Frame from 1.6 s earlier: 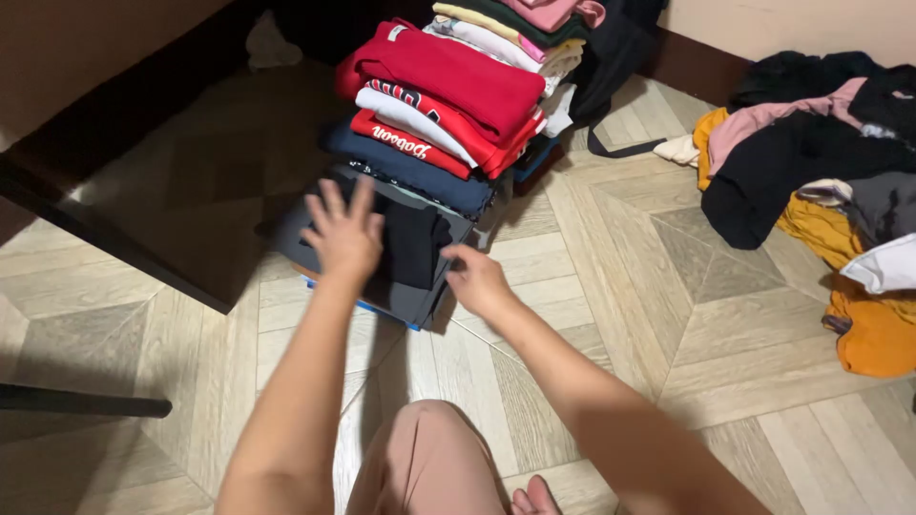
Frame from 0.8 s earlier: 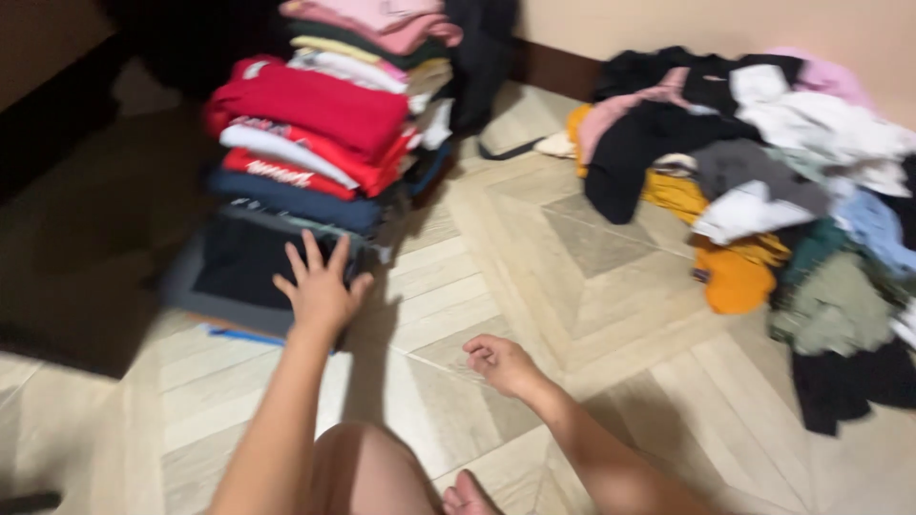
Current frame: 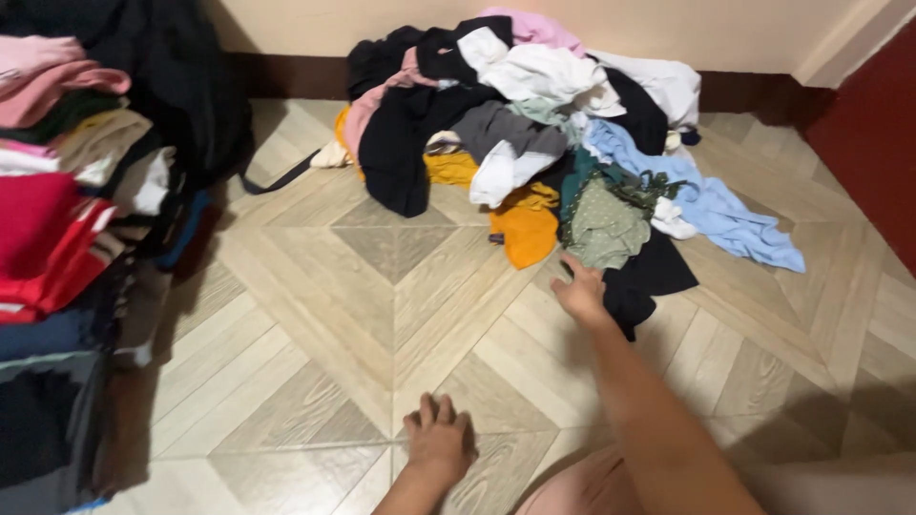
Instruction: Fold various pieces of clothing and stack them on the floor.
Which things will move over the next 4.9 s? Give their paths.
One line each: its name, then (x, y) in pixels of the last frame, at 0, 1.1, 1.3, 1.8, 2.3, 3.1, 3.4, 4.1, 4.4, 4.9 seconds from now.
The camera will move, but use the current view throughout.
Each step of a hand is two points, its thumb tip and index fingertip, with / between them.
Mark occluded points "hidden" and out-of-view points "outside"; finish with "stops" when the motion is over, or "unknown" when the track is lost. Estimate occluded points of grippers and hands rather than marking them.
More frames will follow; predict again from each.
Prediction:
green polka-dot shorts: (608, 222) (487, 370) (441, 387) (425, 416) (395, 418) (458, 453) (454, 473) (407, 384) (455, 386) (430, 351)
left hand: (471, 459)/(465, 414) (397, 383)/(397, 378) (322, 346)/(340, 338) (380, 482)/(341, 467) (386, 454)/(342, 397) (372, 404)/(423, 397) (407, 512)/(361, 508) (256, 475)/(224, 449) (215, 454)/(220, 437) (133, 386)/(95, 380)
right hand: (549, 279)/(558, 253) (751, 325)/(676, 263) (650, 306)/(631, 272) (476, 397)/(491, 367) (450, 371)/(435, 374) (487, 383)/(468, 388) (524, 443)/(512, 441) (603, 330)/(604, 321) (607, 305)/(606, 286) (637, 314)/(655, 297)

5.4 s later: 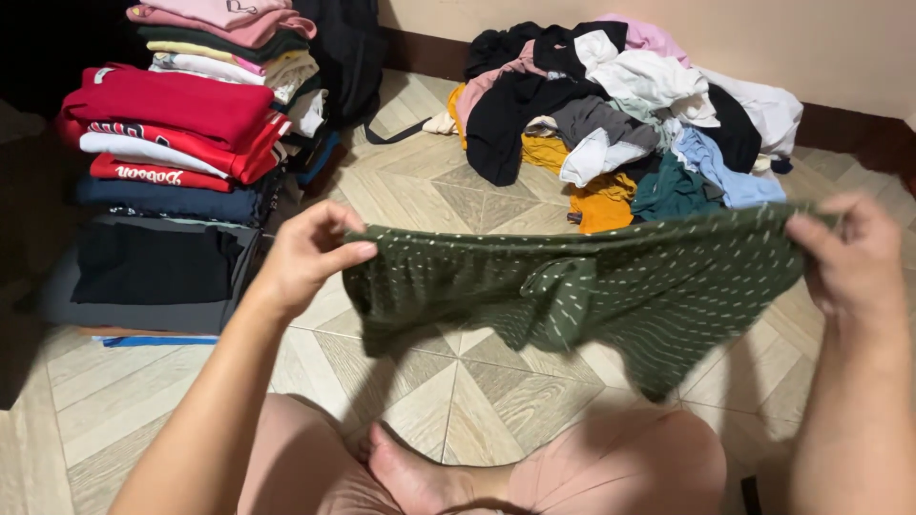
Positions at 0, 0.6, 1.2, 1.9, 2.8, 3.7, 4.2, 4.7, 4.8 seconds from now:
green polka-dot shorts: (572, 289) (482, 212) (449, 325) (470, 317) (482, 300) (487, 363) (505, 329) (501, 316) (497, 353)
left hand: (370, 250)/(358, 234) (315, 241)/(329, 217) (501, 429)/(510, 416) (339, 401)/(356, 387) (489, 296)/(486, 258) (484, 284)/(477, 269) (473, 261)/(474, 261) (431, 350)/(466, 336) (425, 399)/(467, 396)
right hand: (777, 229)/(795, 234) (642, 154)/(648, 134) (542, 310)/(532, 295) (551, 423)/(553, 421) (564, 297)/(599, 295) (582, 345)/(614, 356) (575, 304)/(569, 282) (562, 378)/(548, 371) (560, 414)/(547, 406)

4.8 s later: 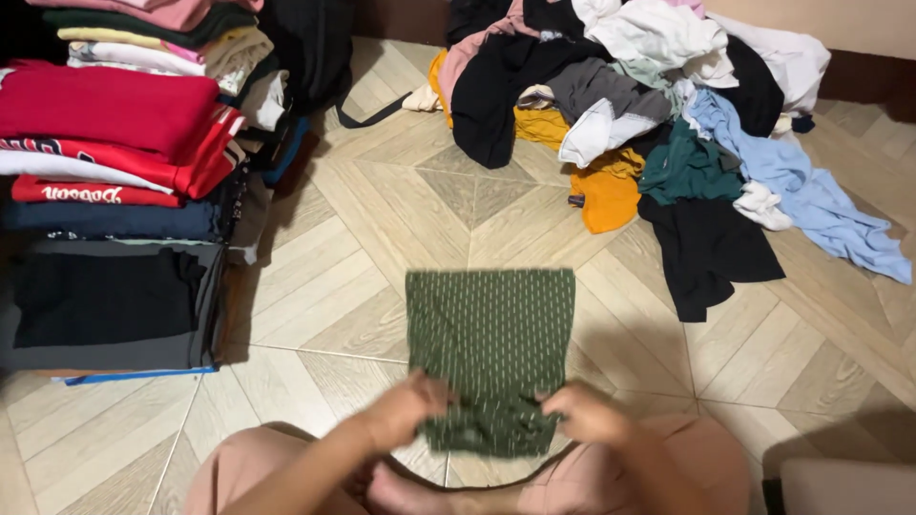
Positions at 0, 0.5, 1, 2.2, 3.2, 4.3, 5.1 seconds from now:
green polka-dot shorts: (490, 358) (487, 331) (486, 336) (343, 356) (94, 302) (132, 310) (132, 310)
long black garment: (708, 252) (708, 252) (708, 252) (708, 252) (708, 252) (708, 252) (663, 239)
left hand: (412, 416)/(458, 410) (438, 335)/(420, 317) (464, 348)/(456, 310) (266, 385)/(276, 319) (200, 299)/(162, 264) (537, 384)/(528, 326) (553, 397)/(519, 318)
right hand: (560, 419)/(545, 412) (534, 329)/(550, 328) (484, 342)/(502, 312) (385, 323)/(370, 302) (287, 340)/(289, 318) (617, 304)/(631, 276) (534, 345)/(542, 339)

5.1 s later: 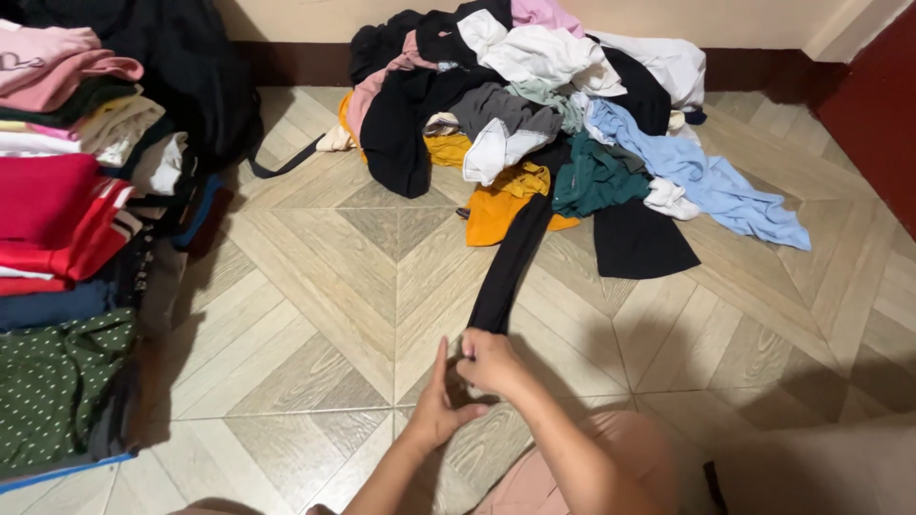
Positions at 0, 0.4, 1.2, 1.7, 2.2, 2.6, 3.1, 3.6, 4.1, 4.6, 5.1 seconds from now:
orange printed T-shirt: (504, 207) (504, 207) (504, 207) (498, 199) (448, 272) (391, 471) (417, 464) (373, 443) (329, 402) (301, 413) (298, 424)
long black garment: (572, 236) (548, 255) (621, 246) stops
left hand: (485, 408)/(444, 335) (467, 369)/(475, 368) (455, 425)/(456, 378) (451, 424)/(466, 378) (468, 369)/(440, 322) (385, 411)/(391, 391) (393, 396)/(395, 399) (355, 395)/(336, 371) (293, 393)/(300, 377) (437, 435)/(415, 421) (446, 433)/(418, 405)
right hand: (465, 359)/(472, 352) (501, 326)/(506, 330) (563, 249)/(570, 232) (522, 199)/(530, 200) (438, 357)/(461, 354) (508, 337)/(526, 329) (506, 358)/(510, 346) (504, 412)/(515, 396) (503, 381)/(506, 395) (447, 434)/(461, 442) (415, 420)/(417, 422)

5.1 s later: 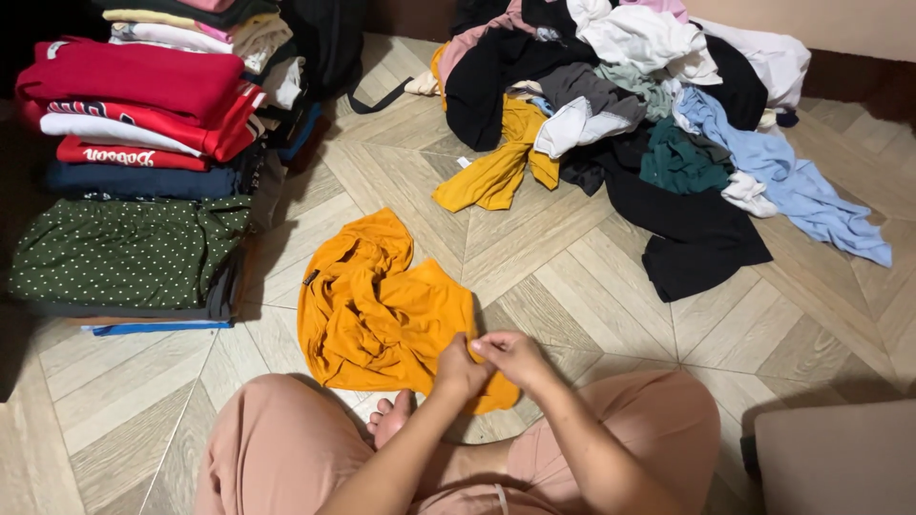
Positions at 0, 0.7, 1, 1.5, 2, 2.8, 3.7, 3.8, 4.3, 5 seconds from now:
orange printed T-shirt: (394, 315) (453, 315) (456, 303) (456, 303) (555, 341) (506, 360) (476, 356) (478, 363) (468, 355) (473, 353)
left hand: (499, 364)/(475, 338) (484, 323)/(479, 325) (447, 293)/(453, 286) (514, 316)/(518, 325) (536, 410)/(541, 301) (449, 289)/(472, 286) (412, 309)/(456, 292) (428, 314)/(467, 297) (407, 339)/(429, 320) (469, 337)/(477, 310)
right hand: (474, 345)/(476, 349) (547, 267)/(534, 260) (553, 287)/(541, 298) (503, 352)/(495, 352) (512, 332)/(499, 330) (561, 303)/(533, 296) (535, 324)/(511, 318) (573, 297)/(527, 302) (526, 325)/(505, 324) (564, 313)/(532, 300)

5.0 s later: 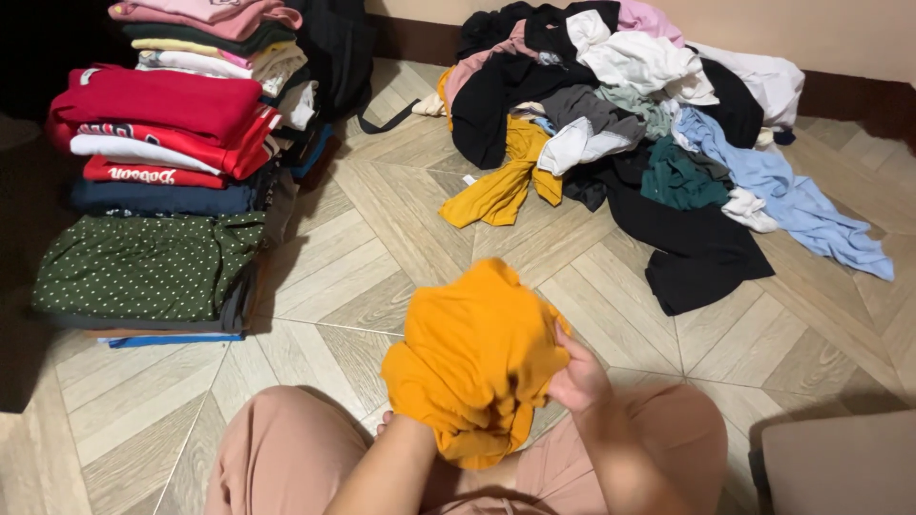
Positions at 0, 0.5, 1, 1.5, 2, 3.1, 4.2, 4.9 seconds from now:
orange printed T-shirt: (472, 360) (495, 340) (474, 172) (454, 357) (452, 353) (419, 354) (433, 363) (477, 350)
left hand: (468, 345)/(476, 319) (372, 310)/(381, 288) (181, 150)/(236, 121) (300, 355)/(298, 383) (462, 360)/(456, 343) (530, 326)/(541, 333) (442, 299)/(424, 278) (369, 311)/(378, 315)
right hand: (561, 323)/(530, 311) (797, 313)/(714, 290) (881, 136)/(774, 116) (588, 368)/(600, 381) (578, 278)/(582, 286) (559, 341)/(508, 317) (574, 323)/(593, 320) (718, 284)/(708, 278)

